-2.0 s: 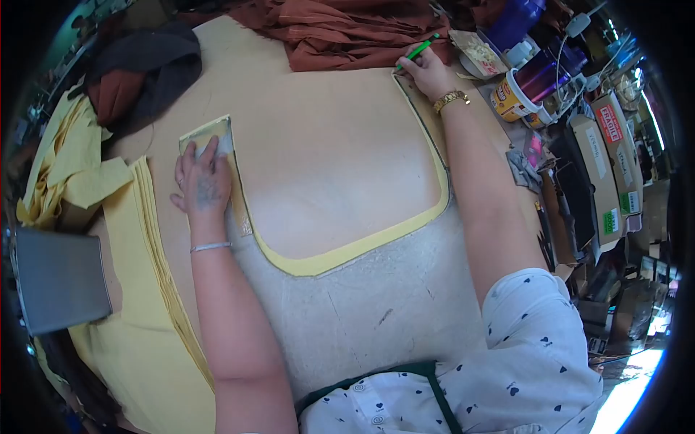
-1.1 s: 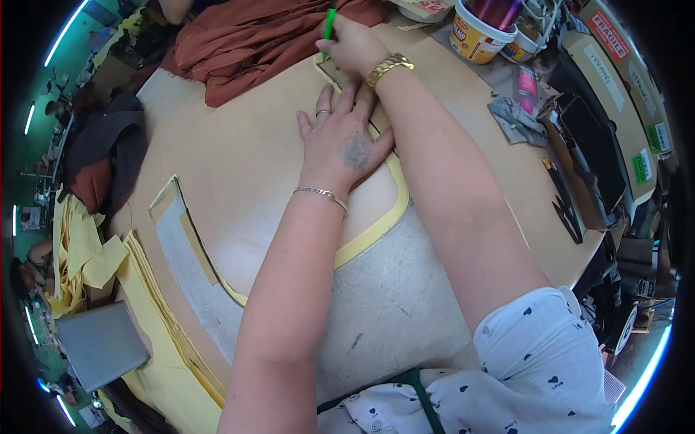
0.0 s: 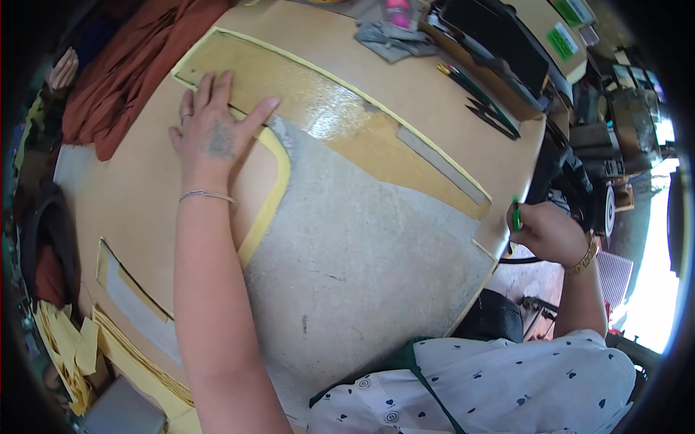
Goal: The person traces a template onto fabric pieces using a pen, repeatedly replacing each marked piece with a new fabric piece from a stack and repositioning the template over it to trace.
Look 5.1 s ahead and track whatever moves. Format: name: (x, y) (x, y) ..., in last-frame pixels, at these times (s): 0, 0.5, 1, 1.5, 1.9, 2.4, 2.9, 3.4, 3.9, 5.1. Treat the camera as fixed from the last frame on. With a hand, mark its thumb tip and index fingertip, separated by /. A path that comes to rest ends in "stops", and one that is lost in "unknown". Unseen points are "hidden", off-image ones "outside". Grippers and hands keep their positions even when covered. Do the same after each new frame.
green pencil: (516, 217) (257, 1) (361, 59) (470, 135) (489, 158) (523, 203) (482, 180) (485, 200) (493, 176) (451, 172)
gray U-shaped template: (342, 277) (342, 277) (342, 277) (342, 277) (342, 277) (342, 277) (294, 257) (306, 269) (332, 271) (326, 274)
yellow U-shaped fabric piece: (264, 217) (264, 217) (264, 217) (264, 217) (264, 217) (264, 217) (264, 217) (264, 217) (263, 279) outside
right hand: (516, 239)/(519, 230) (241, 13)/(250, 9) (349, 84)/(358, 73) (450, 145)/(454, 140) (476, 174)/(480, 164) (519, 226)/(517, 209) (488, 196)/(481, 184) (477, 228)/(481, 205) (489, 201)/(498, 171) (431, 196)/(442, 154)

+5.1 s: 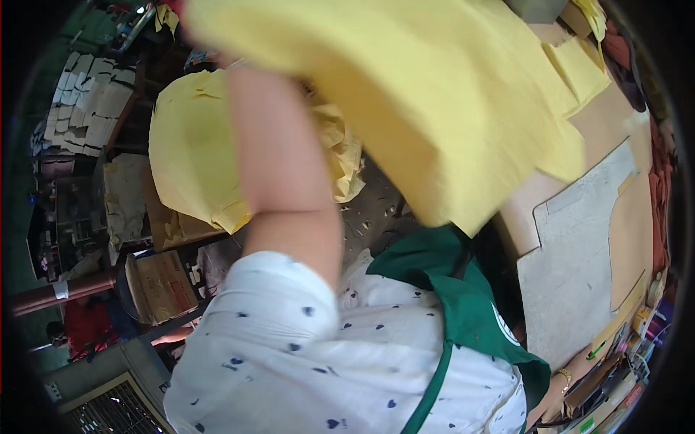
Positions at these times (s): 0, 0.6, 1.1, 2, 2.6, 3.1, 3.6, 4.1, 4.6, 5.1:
green pencil: (595, 352) (595, 351) (593, 351) (593, 349) (592, 348) (572, 382) (547, 416) (556, 415) (608, 403) hidden
gray U-shaped template: (570, 266) (575, 260) (569, 280) (569, 281) (569, 277) (613, 299) (528, 318) stops
yellow U-shaped fabric piece: (424, 98) (255, 142) stops
yellow U-shaped fabric piece: (576, 71) (576, 71) (576, 71) (517, 51) (626, 135) (567, 318) (567, 320) (572, 322) (611, 341) hidden
left hand: (235, 20)/(256, 10) (128, 230)/(132, 233) (188, 150)/(173, 164) (549, 82)/(532, 68) (650, 146)/(651, 135) (558, 244)/(572, 205) (523, 293)/(519, 258) (531, 307)/(524, 297) (616, 201)/(618, 195) unknown
right hand: (596, 340)/(597, 349) (593, 345)/(599, 352) (591, 346)/(589, 354) (592, 346)/(591, 352) (590, 346)/(589, 352) (587, 365)/(582, 361) (545, 418)/(544, 411) (556, 407)/(557, 405) (601, 424)/(604, 416) unknown

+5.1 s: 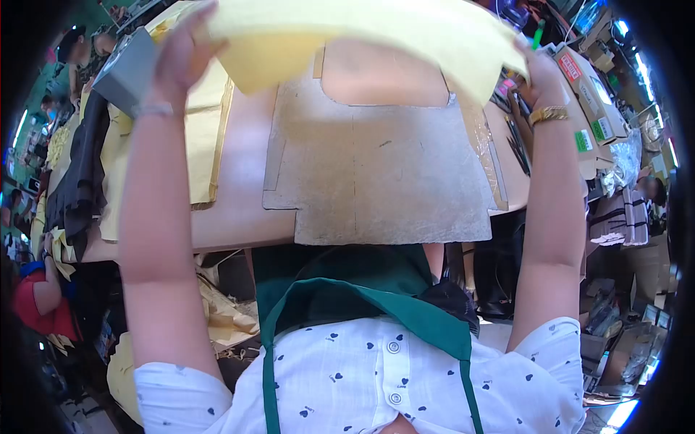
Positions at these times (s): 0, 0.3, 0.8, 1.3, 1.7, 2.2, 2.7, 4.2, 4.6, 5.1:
green pencil: (538, 37) (487, 136) (430, 120) (429, 121) (441, 119) (504, 132) (615, 135) hidden (648, 342) (568, 183)
gray U-shaped template: (386, 168) (386, 168) (386, 168) (386, 168) (386, 168) (382, 247) (540, 126) (569, 184) (548, 215) (404, 183)
yellow U-shaped fabric piece: (369, 20) (363, 153) (356, 157) (363, 155) (363, 155) (360, 156) (384, 147) (373, 155) (363, 80) (363, 80)
left hand: (205, 16)/(216, 7) (280, 197)/(283, 207) (289, 86)/(269, 93) (282, 55)/(257, 47) (286, 131)/(266, 112) (260, 143)/(251, 136) (290, 146)/(259, 126) (431, 230)/(437, 197) (420, 123)/(414, 121) (280, 155)/(280, 141)
right hand: (518, 39)/(514, 40) (478, 148)/(485, 147) (428, 126)/(440, 127) (431, 128)/(442, 130) (440, 125)/(446, 128) (493, 138)/(490, 142) (600, 130)/(601, 131) (652, 265)/(653, 262) (641, 318)/(639, 310) (554, 177)/(559, 171)

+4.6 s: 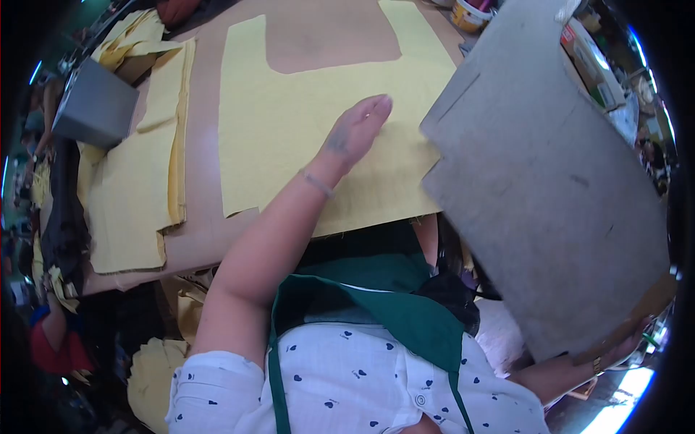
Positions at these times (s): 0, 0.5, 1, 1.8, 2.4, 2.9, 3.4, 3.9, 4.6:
green pencil: hidden (571, 164) (469, 103) (460, 87) (461, 91) (465, 87) stops
gray U-shaped template: (548, 195) (374, 183) (350, 147) (348, 134) (341, 135) (330, 131) (330, 129) (329, 131) (336, 129)
left hand: (390, 106)/(386, 102) (232, 172)/(233, 152) (235, 140)/(206, 135) (237, 123)/(216, 114) (239, 134)/(214, 130) (231, 126)/(211, 122) (230, 120)/(209, 122) (236, 126)/(213, 128) (234, 130)/(211, 127)
right hand: (646, 314)/(645, 303) (556, 156)/(560, 148) (459, 107)/(475, 108) (453, 100)/(460, 89) (452, 100)/(462, 101) (456, 94)/(469, 101) (455, 96)/(469, 99) stops

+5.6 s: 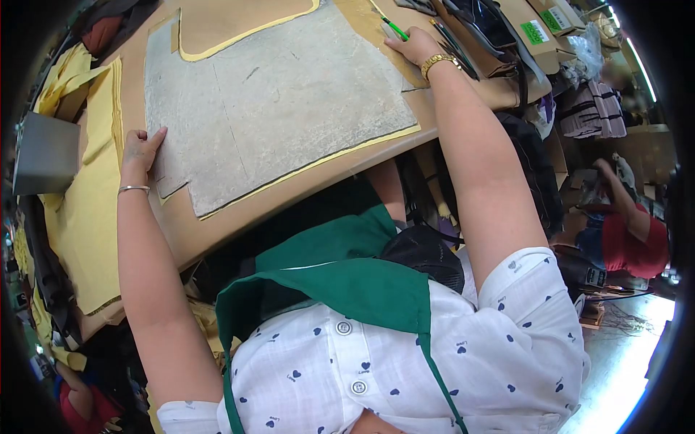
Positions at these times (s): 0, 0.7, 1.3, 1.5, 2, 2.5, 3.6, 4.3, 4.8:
green pencil: (395, 29) (431, 25) (222, 187) (213, 195) (436, 105) (230, 181) (455, 84) (378, 59) (125, 152)
gray U-shaped template: (282, 103) (260, 106) stops
left hand: (164, 128)/(145, 136) (197, 141)/(177, 105) (210, 191)/(199, 131) (207, 192)/(199, 133) (209, 186)/(199, 128) (211, 190)/(199, 132) (212, 195)/(195, 131) (214, 74)/(188, 65) (208, 78)/(182, 69)
right hand: (384, 42)/(405, 41) (402, 25)/(399, 33) (204, 214)/(210, 202) (198, 217)/(204, 204) (412, 118)/(416, 113) (212, 200)/(219, 191) (433, 85)/(432, 81) (376, 62)/(382, 57) (127, 170)/(134, 165)

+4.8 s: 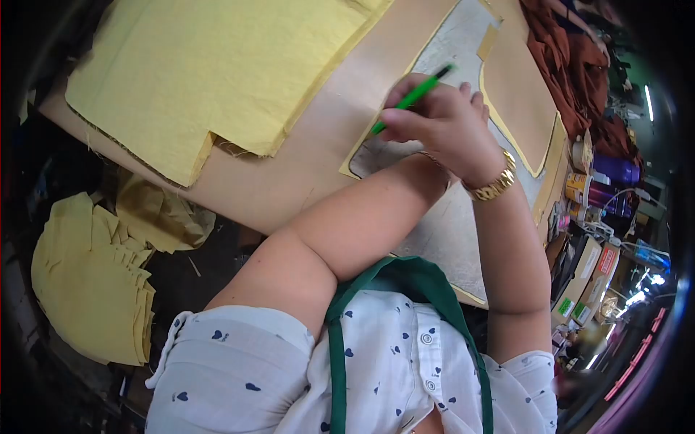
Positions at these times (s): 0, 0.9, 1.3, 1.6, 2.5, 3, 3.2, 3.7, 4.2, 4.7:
green pencil: (410, 99) outside (484, 6) (372, 98) outside (544, 136) (541, 130) (536, 127) outside outside
left hand: (486, 149)/(486, 105) (489, 149)/(485, 104) (486, 148)/(482, 104) (478, 146)/(481, 102) (488, 149)/(484, 105) (492, 152)/(490, 106) (493, 137)/(486, 94) (497, 36)/(498, 26) (497, 30)/(496, 16) (495, 30)/(494, 17)
right hand: (389, 117)/(391, 117) outside (464, 5)/(465, 7) (354, 126)/(365, 120) outside (543, 122)/(538, 125) (543, 118)/(536, 121) (536, 115)/(530, 120) outside outside

